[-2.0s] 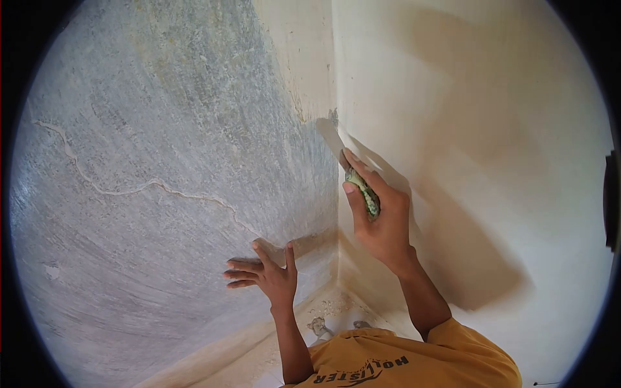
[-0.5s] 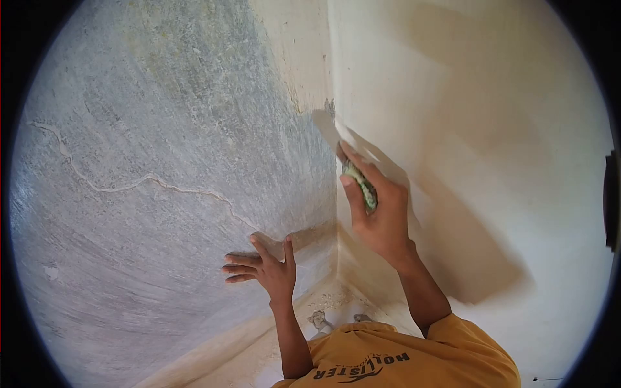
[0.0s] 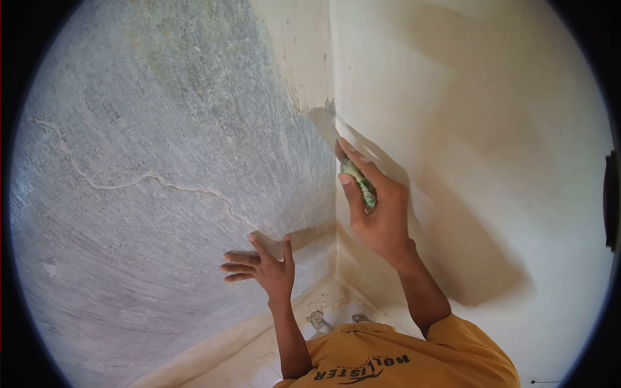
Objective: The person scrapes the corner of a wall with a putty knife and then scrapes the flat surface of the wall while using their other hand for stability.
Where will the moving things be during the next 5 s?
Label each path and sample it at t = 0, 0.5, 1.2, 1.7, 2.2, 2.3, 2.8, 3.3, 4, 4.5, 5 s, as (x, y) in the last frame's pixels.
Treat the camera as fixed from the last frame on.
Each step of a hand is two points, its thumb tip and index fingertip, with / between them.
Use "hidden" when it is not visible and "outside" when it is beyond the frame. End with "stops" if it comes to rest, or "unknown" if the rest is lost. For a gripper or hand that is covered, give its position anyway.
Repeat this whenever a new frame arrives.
putty knife with green handle: (343, 159) (342, 158) (335, 168) (324, 177) (320, 170) (317, 171) (320, 238) (312, 274) (309, 187) (326, 150) (327, 163)
right hand: (344, 180)/(346, 143) (344, 178)/(346, 140) (337, 187)/(337, 149) (330, 194)/(329, 154) (320, 189)/(324, 148) (319, 185)/(322, 147) (326, 259)/(331, 227) (345, 281)/(350, 252) (326, 228)/(334, 199) (328, 227)/(337, 198) (331, 227)/(339, 198)

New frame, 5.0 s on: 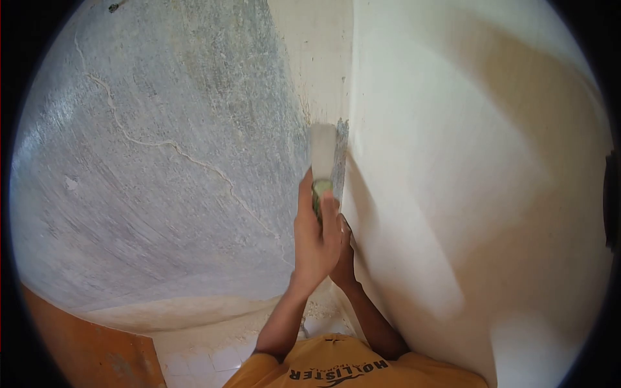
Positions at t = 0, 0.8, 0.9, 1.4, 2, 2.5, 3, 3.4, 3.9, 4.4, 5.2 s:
putty knife with green handle: (322, 177) (325, 189) (333, 177) (325, 183) (333, 190) (337, 171) (307, 259) (341, 214) (347, 178) stops
left hand: (329, 197)/(318, 170) (331, 195)/(323, 171) (339, 192)/(333, 168) (334, 194)/(325, 174) (341, 196)/(333, 176) (346, 192)/(334, 169) (276, 275)/(285, 254) (268, 277)/(273, 247) (266, 236)/(239, 212) (277, 228)/(253, 207) (278, 228)/(256, 207)
right hand: (325, 238)/(341, 214) (326, 245)/(339, 224) (327, 244)/(339, 224) (334, 247)/(343, 229) (334, 249)/(340, 233) (336, 251)/(340, 235) (307, 270)/(319, 235) (333, 235)/(343, 207) (344, 195)/(351, 167) (344, 192)/(349, 164) (347, 185)/(353, 158)

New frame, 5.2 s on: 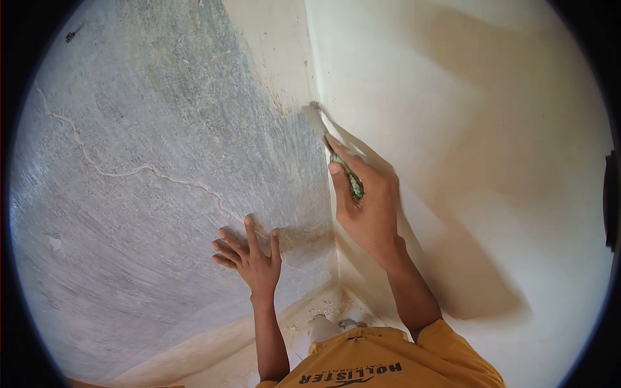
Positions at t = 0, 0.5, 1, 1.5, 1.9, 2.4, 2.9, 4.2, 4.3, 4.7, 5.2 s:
right hand: (336, 162)/(335, 134) (335, 165)/(334, 136) (336, 167)/(336, 138) (335, 166)/(334, 139) (330, 169)/(334, 138) (326, 165)/(331, 131) (329, 175)/(334, 144) (325, 173)/(325, 138) (327, 175)/(326, 140) (327, 177)/(325, 146) (325, 171)/(326, 136)

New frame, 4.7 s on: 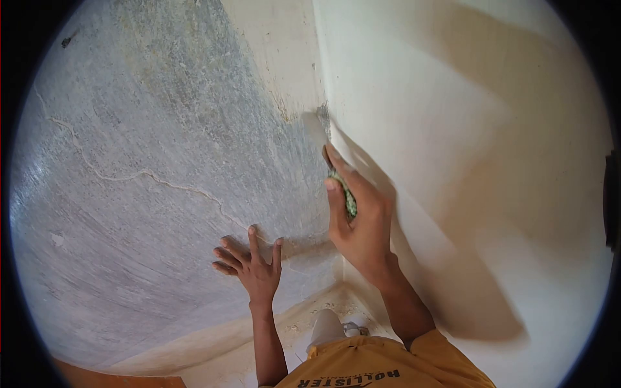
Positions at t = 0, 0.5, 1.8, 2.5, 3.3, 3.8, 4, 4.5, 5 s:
putty knife with green handle: (330, 167) (329, 167) (325, 173) (326, 171) (328, 167) (337, 155) stops
right hand: (332, 189)/(332, 156) (330, 183)/(333, 146) (329, 186)/(330, 150) (329, 191)/(329, 154) (329, 185)/(333, 145) (336, 174)/(341, 136) (337, 173)/(341, 136) (339, 169)/(341, 131) (337, 172)/(338, 135)

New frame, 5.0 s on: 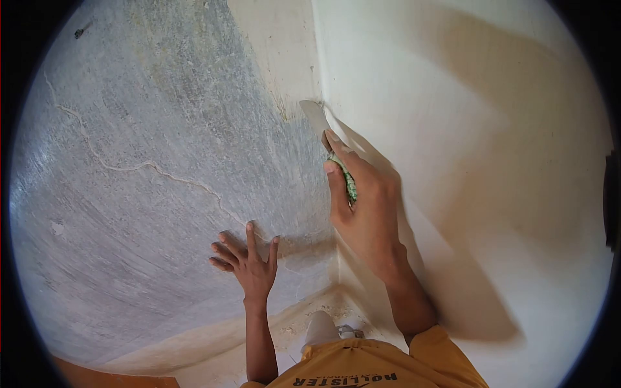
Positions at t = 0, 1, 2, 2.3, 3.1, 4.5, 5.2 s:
putty knife with green handle: (330, 151) (332, 150) (320, 167) (323, 156) (326, 147) (308, 170) (315, 157)
right hand: (332, 168)/(333, 133) (333, 166)/(336, 132) (325, 183)/(324, 149) (323, 177)/(327, 137) (326, 171)/(330, 138) (308, 183)/(312, 151) (311, 178)/(319, 148)

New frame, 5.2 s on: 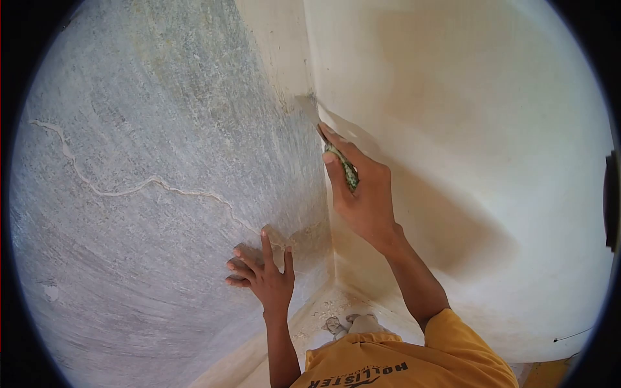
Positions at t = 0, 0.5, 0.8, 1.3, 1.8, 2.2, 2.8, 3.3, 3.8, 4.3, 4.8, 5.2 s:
putty knife with green handle: (326, 143) (324, 147) (325, 149) (326, 139) (328, 139) (324, 152) (329, 140) (333, 142) (328, 143) (328, 149) (313, 181) (319, 158)
right hand: (327, 162)/(327, 134) (326, 164)/(324, 137) (327, 163)/(325, 134) (328, 153)/(326, 126) (329, 156)/(328, 129) (328, 160)/(326, 134) (329, 154)/(329, 130) (332, 152)/(332, 130) (330, 150)/(331, 127) (331, 152)/(331, 128) (319, 205)/(317, 171) (323, 174)/(319, 145)

